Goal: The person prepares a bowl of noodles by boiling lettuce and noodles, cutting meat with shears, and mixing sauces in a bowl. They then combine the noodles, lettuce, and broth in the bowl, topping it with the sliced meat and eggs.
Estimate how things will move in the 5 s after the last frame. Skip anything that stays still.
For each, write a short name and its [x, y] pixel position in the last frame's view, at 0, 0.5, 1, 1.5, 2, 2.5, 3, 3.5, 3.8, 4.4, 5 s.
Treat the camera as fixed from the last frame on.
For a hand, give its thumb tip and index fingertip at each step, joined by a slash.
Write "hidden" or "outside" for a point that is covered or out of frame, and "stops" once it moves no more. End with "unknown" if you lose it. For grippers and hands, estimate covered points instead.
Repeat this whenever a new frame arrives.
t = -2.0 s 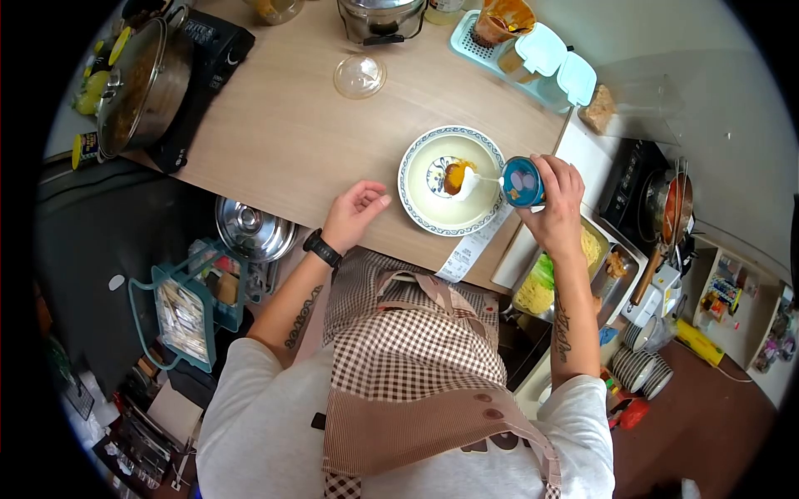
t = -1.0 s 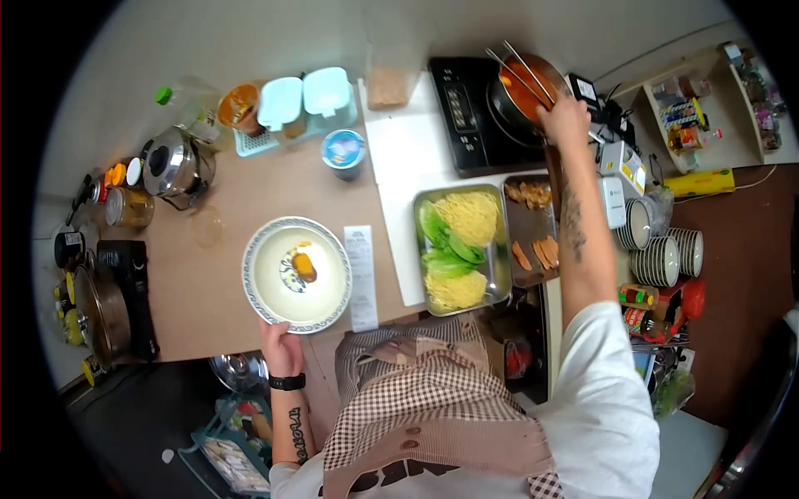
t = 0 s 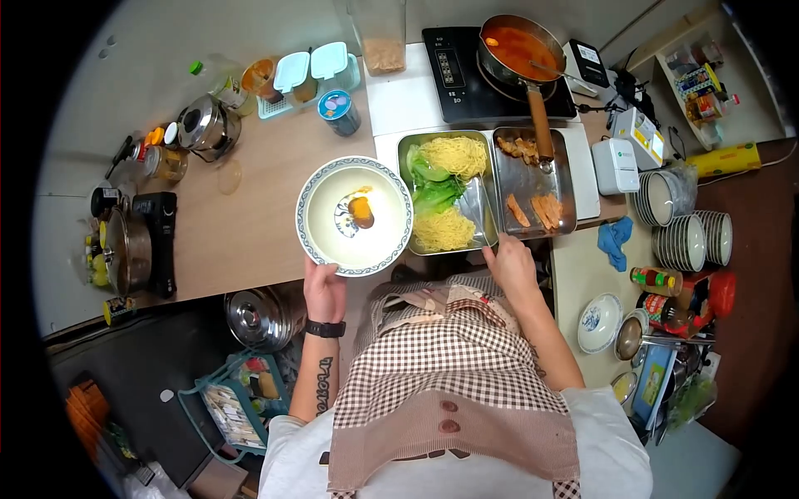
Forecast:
white bowl with blue patterned rim: [355, 216] [441, 130] [487, 88] [491, 90] [486, 87] stops
metal ladle: [562, 74] [566, 67] [583, 40] [584, 61] [568, 56] [556, 57] [579, 61] [571, 56] [556, 59] [576, 57] [563, 58]
left hand: [332, 266]/[320, 234] [403, 184]/[388, 153] [454, 128]/[433, 109] [461, 126]/[439, 108] [459, 122]/[439, 107] [457, 120]/[442, 104] [456, 121]/[436, 104] [457, 122]/[443, 104] [455, 122]/[442, 106] stops
right hand: [487, 251]/[500, 246] [588, 88]/[582, 84] [603, 71]/[595, 66] [615, 73]/[604, 73] [618, 68]/[606, 68] [599, 99]/[590, 92] [603, 71]/[593, 71] [620, 67]/[609, 67] [604, 79]/[592, 76] [602, 72]/[593, 70] [617, 68]/[605, 67]

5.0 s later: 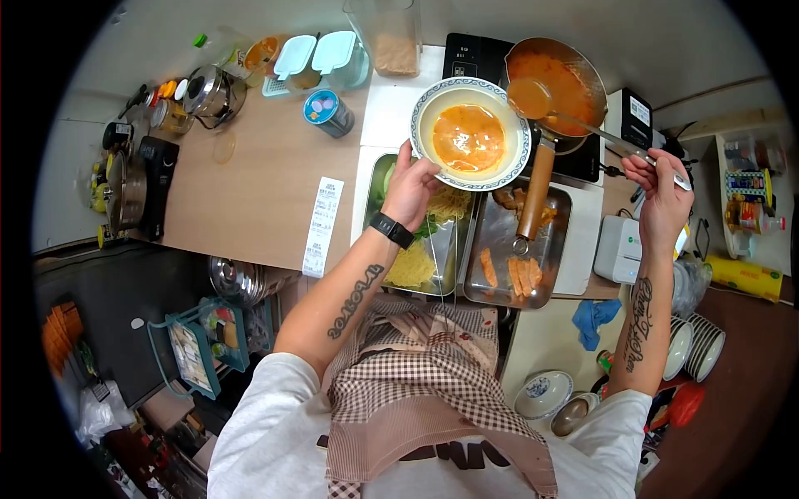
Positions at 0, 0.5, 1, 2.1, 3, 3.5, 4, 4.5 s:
white bowl with blue patterned rim: [471, 133] [471, 134] [472, 135] [472, 136] [470, 136] [427, 148] [302, 182] [266, 194]
metal tongs: [442, 268] [442, 268] [442, 268] [442, 268] [442, 268] [442, 268] [435, 265] [296, 233]
metal ladle: [587, 127] [585, 118] [608, 127] [611, 121] [562, 131] [595, 130] hidden hidden
left hand: [434, 165]/[424, 134] [435, 165]/[426, 134] [435, 165]/[424, 136] [436, 167]/[425, 137] [435, 167]/[429, 138] [389, 184]/[382, 152] [276, 218]/[277, 189] [251, 226]/[251, 203]
right hand: [660, 156]/[646, 149] [634, 180]/[625, 167] [653, 147]/[643, 142] [637, 147]/[629, 139] [632, 183]/[621, 172] [625, 166]/[621, 153] [433, 306]/[449, 290] [315, 269]/[318, 248]

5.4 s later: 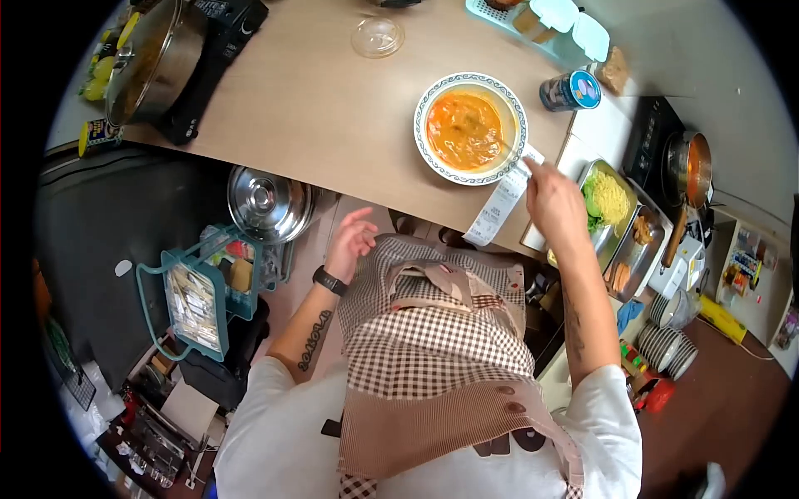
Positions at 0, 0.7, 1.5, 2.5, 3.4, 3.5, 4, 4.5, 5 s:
metal tongs: [506, 150] [506, 148] [517, 171] [502, 151] [503, 152] [522, 175] [509, 177] [502, 154] [510, 154]
left hand: [359, 223]/[368, 210] [334, 239]/[344, 232] [332, 240]/[339, 232] [333, 238]/[340, 231] [363, 269]/[363, 265] [363, 264]/[364, 262] [366, 265]/[364, 260] [364, 265]/[361, 260] [361, 264]/[357, 257]

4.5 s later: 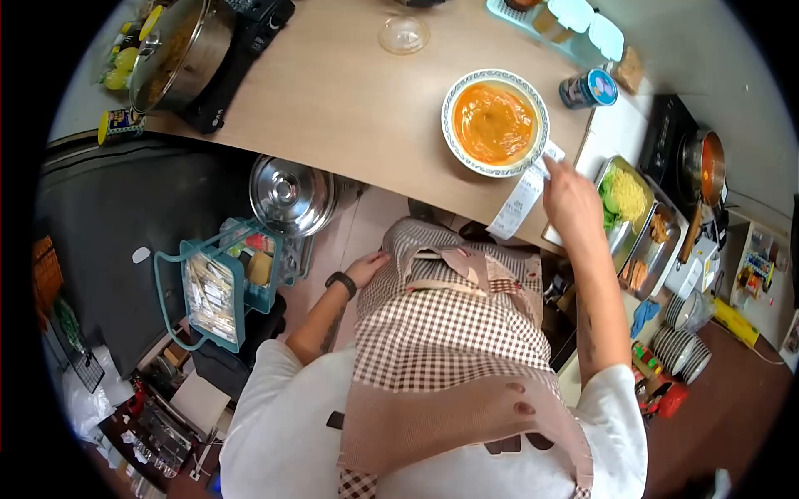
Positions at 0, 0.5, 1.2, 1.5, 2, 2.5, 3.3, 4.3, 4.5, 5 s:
metal tongs: [526, 146] [533, 146] [542, 163] [526, 147] [521, 139] [543, 163] [605, 214] [581, 165] [539, 139] [554, 130]
rectangular steel tray: [622, 207] [622, 207] [622, 207] [622, 207] [622, 207] [622, 207] [651, 233] [597, 205] [540, 176] [443, 139]
portion of yellow noodles: [628, 192] [628, 192] [628, 192] [628, 192] [628, 192] [628, 192] [628, 192] [628, 192] [474, 103] [488, 99]
left hand: [387, 256]/[384, 253] [384, 256]/[380, 249] [389, 249]/[386, 244] [382, 247]/[380, 244] [380, 249]/[379, 246] [383, 247]/[380, 242] [578, 243]/[571, 231] [484, 225]/[476, 204] [426, 213]/[420, 190] [352, 192]/[347, 165]
right hand: [566, 190]/[559, 172] [565, 185]/[558, 168] [567, 186]/[560, 170] [567, 183]/[557, 167] [555, 182]/[551, 165] [564, 196]/[558, 177] [618, 255]/[621, 229] [613, 205]/[604, 189] [582, 176]/[570, 163] [601, 173]/[589, 160]

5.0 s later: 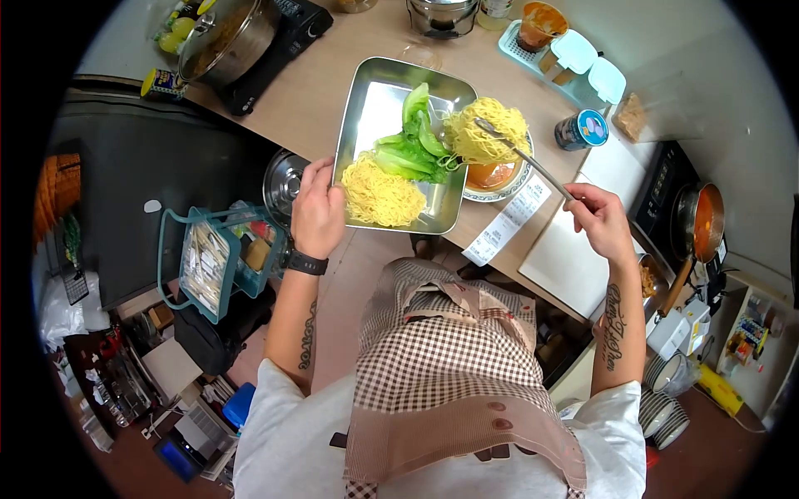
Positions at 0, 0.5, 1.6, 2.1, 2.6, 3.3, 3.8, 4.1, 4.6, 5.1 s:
metal tongs: [528, 160] [524, 172] [532, 152] [517, 169] [508, 161] [522, 172] [514, 169] [524, 189] [506, 187] [536, 150]
rectangular steel tray: [403, 146] [383, 147] [369, 156] [369, 159] [362, 160] [363, 161] [367, 160] [369, 162] stops
portion of yellow noodles: [486, 131] [494, 152] [480, 154] [483, 151] [474, 141] [485, 146] [480, 151] stops
left hand: [334, 184]/[336, 163] [327, 187]/[327, 170] [317, 195]/[319, 178] [315, 203]/[317, 188] [312, 206]/[314, 192] [314, 206]/[317, 192] stops
right hand: [571, 205]/[561, 192] [572, 203]/[565, 188] [590, 171]/[580, 166] [557, 191]/[547, 183] [554, 193]/[542, 182] [557, 202]/[553, 190] [549, 205]/[546, 193] [564, 222]/[557, 209] [546, 219]/[541, 209] [572, 179]/[568, 170]

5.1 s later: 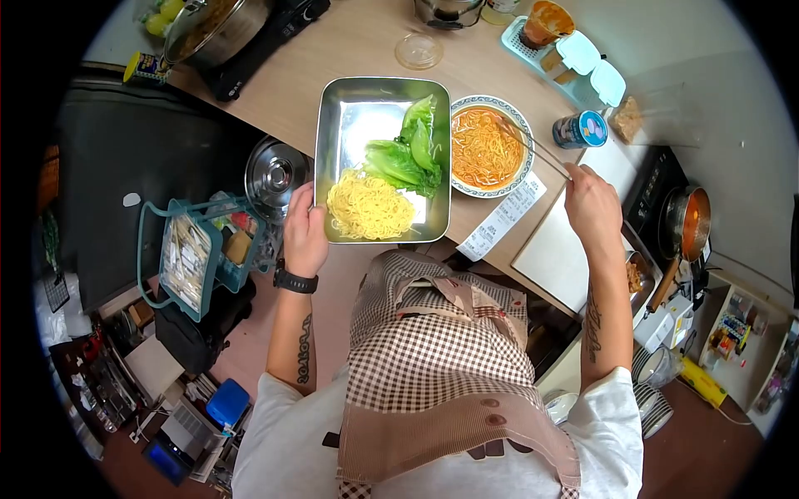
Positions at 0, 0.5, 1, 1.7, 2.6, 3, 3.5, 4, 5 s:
metal tongs: [541, 150] [547, 153] [544, 146] [493, 120] [481, 181] [539, 143] [479, 170] [534, 169] [554, 162]
rectangular steel tray: [382, 160] [383, 159] [385, 158] [401, 162] [397, 160] [388, 159] [389, 154] [386, 153] [355, 139]
broad green lettuce leaf: [393, 163] [393, 163] [393, 163] [393, 163] [399, 157] [494, 129] [504, 129] stops
narrow green lettuce leaf: [422, 147] [422, 147] [422, 147] [422, 147] [422, 147] [422, 147] [421, 143] [481, 133] [497, 132]
left hand: [317, 204]/[318, 188] [318, 204]/[320, 189] [320, 202]/[322, 187] [332, 205]/[333, 188] [330, 205]/[329, 188] [324, 207]/[323, 190] [326, 203]/[325, 187] [325, 202]/[326, 185] [297, 188]/[298, 171]
right hand: [576, 180]/[571, 171] [588, 192]/[583, 181] [587, 186]/[579, 173] [547, 165]/[541, 146] [552, 220]/[540, 206] [585, 171]/[581, 163] [530, 215]/[523, 189] [587, 207]/[578, 197] [581, 206]/[582, 190]

